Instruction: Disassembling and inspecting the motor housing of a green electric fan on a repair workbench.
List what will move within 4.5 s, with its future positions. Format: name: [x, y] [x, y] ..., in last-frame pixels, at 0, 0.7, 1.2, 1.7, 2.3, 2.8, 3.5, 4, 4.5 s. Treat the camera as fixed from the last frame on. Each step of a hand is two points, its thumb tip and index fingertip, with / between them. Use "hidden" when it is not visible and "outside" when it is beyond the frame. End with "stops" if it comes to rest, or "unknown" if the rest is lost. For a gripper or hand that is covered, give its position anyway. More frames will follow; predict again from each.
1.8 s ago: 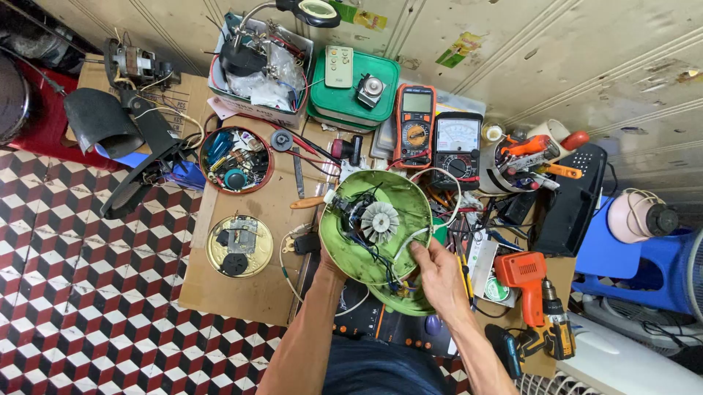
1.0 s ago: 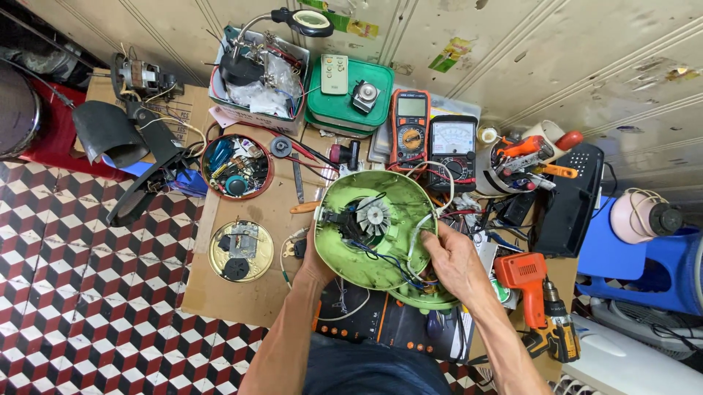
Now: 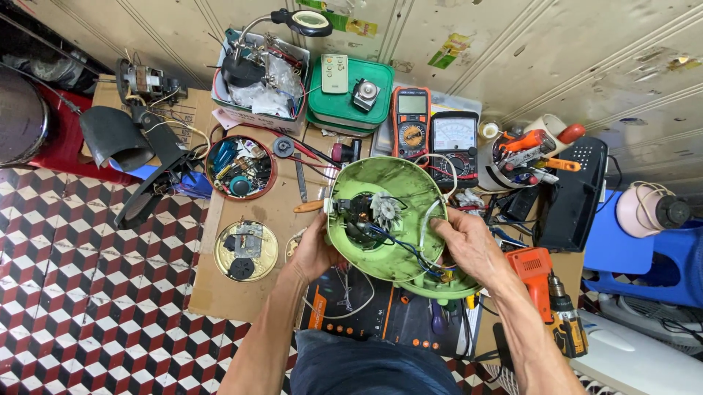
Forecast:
green motor housing with motor: [387, 219] [397, 191] [383, 205] [378, 201] [390, 203] [395, 197] [376, 209] [352, 210] [338, 216]
green vented base cover: [439, 274] [431, 278] [435, 276] [433, 272] [441, 274] [437, 276] [431, 281] [428, 276] [420, 284]
left hand: [323, 212]/[346, 215] [330, 211]/[347, 193] [328, 198]/[357, 196] [331, 202]/[360, 195] [342, 195]/[372, 193] [335, 190]/[367, 189] unknown
right hand: [433, 221]/[423, 227] [444, 220]/[434, 227] [438, 216]/[424, 220] [438, 210]/[431, 215] [442, 215]/[432, 225] [446, 219]/[434, 226] [436, 221]/[428, 212] [416, 221]/[412, 218] [399, 231]/[399, 219]

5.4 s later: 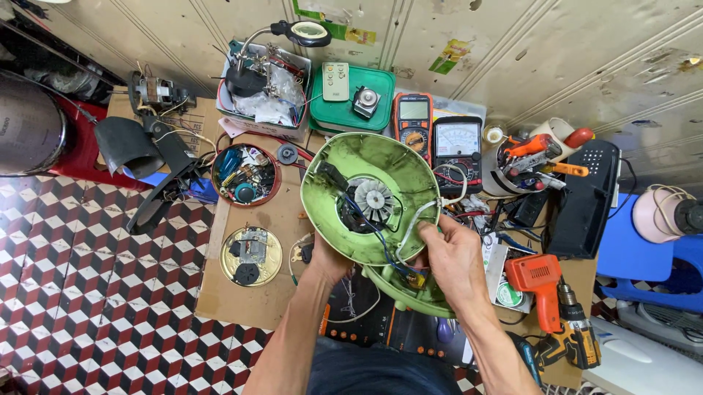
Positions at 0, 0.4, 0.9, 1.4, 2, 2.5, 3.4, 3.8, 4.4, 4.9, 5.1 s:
green motor housing with motor: [370, 199] [372, 203] [377, 199] [388, 195] [387, 197] [365, 209] [361, 208] [354, 216] [368, 224] [372, 226] [385, 222]
green vented base cover: [412, 285] [419, 286] [417, 285] [427, 277] [433, 279] [417, 282] [415, 283] [425, 283] [421, 282] [427, 277] [435, 277]
left hand: [325, 208]/[358, 202] [323, 207]/[355, 204] [328, 200]/[358, 197] [321, 198]/[360, 199] [324, 194]/[361, 195] [325, 205]/[352, 197] [325, 215]/[350, 204] [327, 218]/[352, 213] [334, 214]/[356, 209] [350, 215]/[369, 212] [353, 218]/[370, 215]
right hand: [421, 224]/[407, 223] [424, 228]/[411, 230] [426, 226]/[413, 229] [435, 220]/[422, 224] [438, 218]/[425, 223] [421, 229]/[410, 229] [416, 230]/[408, 222] [415, 231]/[410, 226] [420, 237]/[415, 236] [420, 236]/[416, 232] [433, 233]/[429, 227]

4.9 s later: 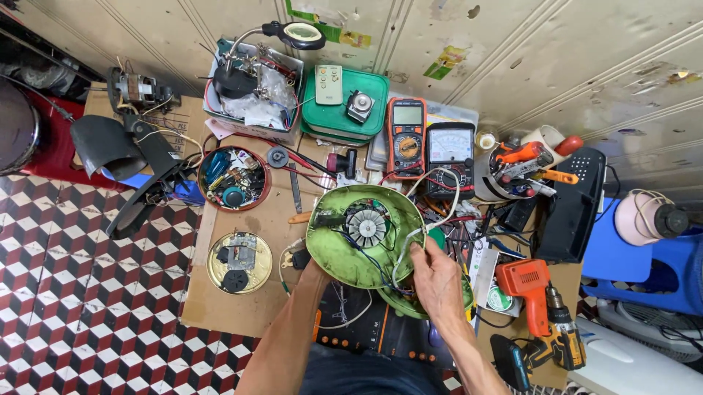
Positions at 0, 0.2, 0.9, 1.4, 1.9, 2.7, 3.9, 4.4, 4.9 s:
green motor housing with motor: [366, 235] [379, 230] [409, 235] [414, 232] [416, 233] [414, 230] stops
green vented base cover: [423, 287] [431, 288] [454, 296] [454, 293] [453, 283] stops
left hand: [343, 222]/[361, 219] [345, 225]/[363, 221] [365, 227]/[373, 227] [356, 241]/[355, 252] [443, 243]/[433, 259] [446, 252]/[437, 254] [417, 252]/[415, 245] [408, 256]/[414, 253] [422, 270]/[424, 260]
right hand: [416, 247]/[411, 242] [429, 244]/[424, 237] [463, 254]/[456, 249] [461, 252]/[451, 248] [462, 252]/[453, 251] [464, 249]/[453, 248] [462, 248]/[451, 241] [456, 251]/[450, 247] [451, 249]/[445, 243]

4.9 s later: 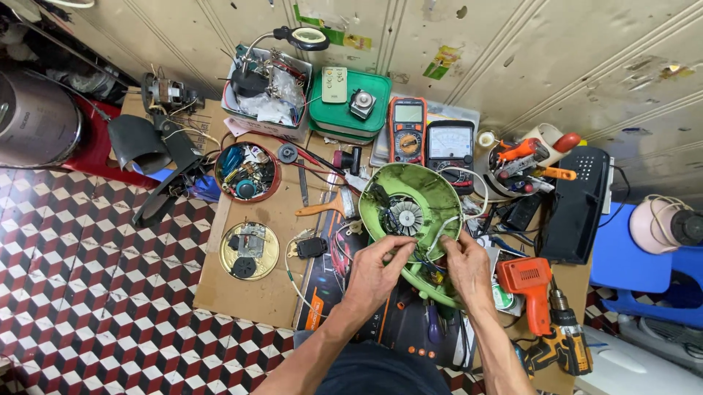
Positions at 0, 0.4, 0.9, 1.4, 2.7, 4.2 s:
left hand: [410, 249]/[413, 241] [413, 248]/[411, 240] [419, 257]/[409, 251] [417, 258]/[411, 251] [414, 248]/[409, 239] [376, 235]/[376, 211]
right hand: [444, 237]/[440, 232] [450, 238]/[455, 227] [398, 202]/[402, 198] [399, 215]/[402, 217] [425, 228]/[418, 226] [446, 239]/[482, 214]

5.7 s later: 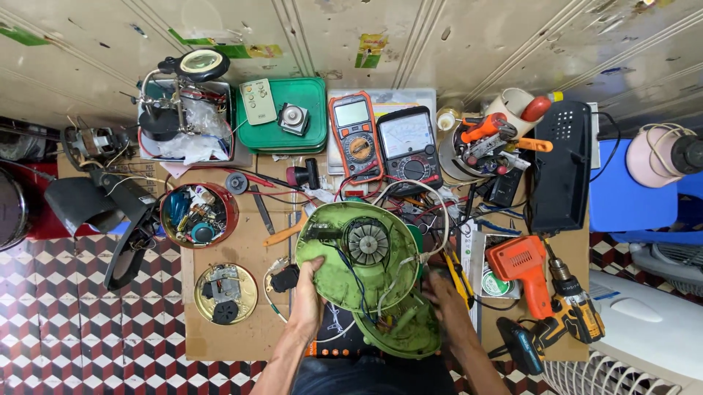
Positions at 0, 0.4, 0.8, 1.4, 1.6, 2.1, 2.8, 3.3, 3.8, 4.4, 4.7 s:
green vented base cover: [400, 317] [412, 315] [439, 294] [448, 282] [445, 280] [415, 288] [403, 297] stops
left hand: [317, 260]/[333, 257] [316, 263]/[335, 261] [323, 274]/[337, 265] [341, 278]/[354, 267] [345, 279]/[356, 268] [344, 280]/[354, 269] [287, 221]/[328, 217] [318, 198]/[357, 208] [322, 201]/[354, 209] [332, 200]/[355, 217] [323, 199]/[352, 216]
right hand: [435, 277]/[429, 277] [440, 296]/[436, 282] [470, 268]/[461, 243] [475, 257]/[459, 247] [473, 256]/[457, 247] [421, 252]/[423, 235] [402, 248]/[407, 250] [406, 254]/[405, 246] stops

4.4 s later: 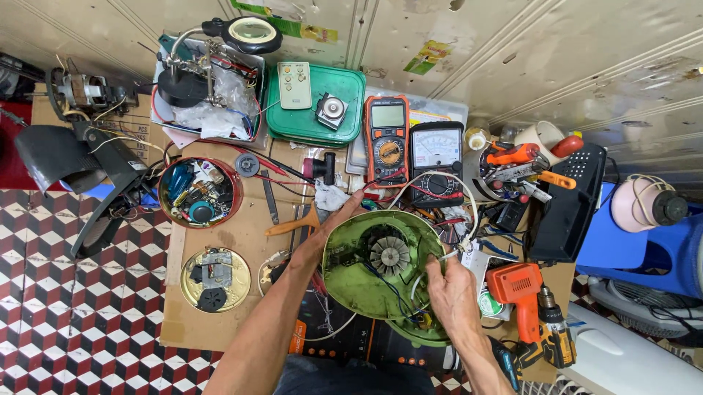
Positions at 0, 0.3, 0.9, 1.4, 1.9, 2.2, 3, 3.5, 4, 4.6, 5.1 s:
green motor housing with motor: [383, 263] [382, 263] [382, 249] [381, 240] [382, 236] [384, 241] [389, 243] [386, 246] [380, 262] [402, 270] [408, 274]
green vented base cover: [426, 312] [423, 308] [418, 303] [419, 293] [423, 292] [424, 298] [428, 308] [433, 309] [443, 300] [472, 292] [489, 308]
left hand: [358, 196]/[373, 216] [351, 194]/[372, 215] [323, 225]/[352, 221] [328, 229]/[353, 227] [330, 230]/[358, 221] [332, 238]/[354, 224] [339, 213]/[343, 210] [340, 214]/[345, 209] [326, 244]/[332, 232] [349, 296]/[356, 280] [356, 294]/[355, 274]
right hand: [432, 258]/[431, 246] [429, 259]/[426, 250] [425, 248]/[429, 255] [422, 239]/[427, 242] [421, 235]/[419, 238] [422, 240]/[420, 237] [459, 339]/[432, 315] [448, 333]/[436, 321] [464, 317]/[456, 307] [479, 311]/[475, 298] [490, 333]/[488, 318]

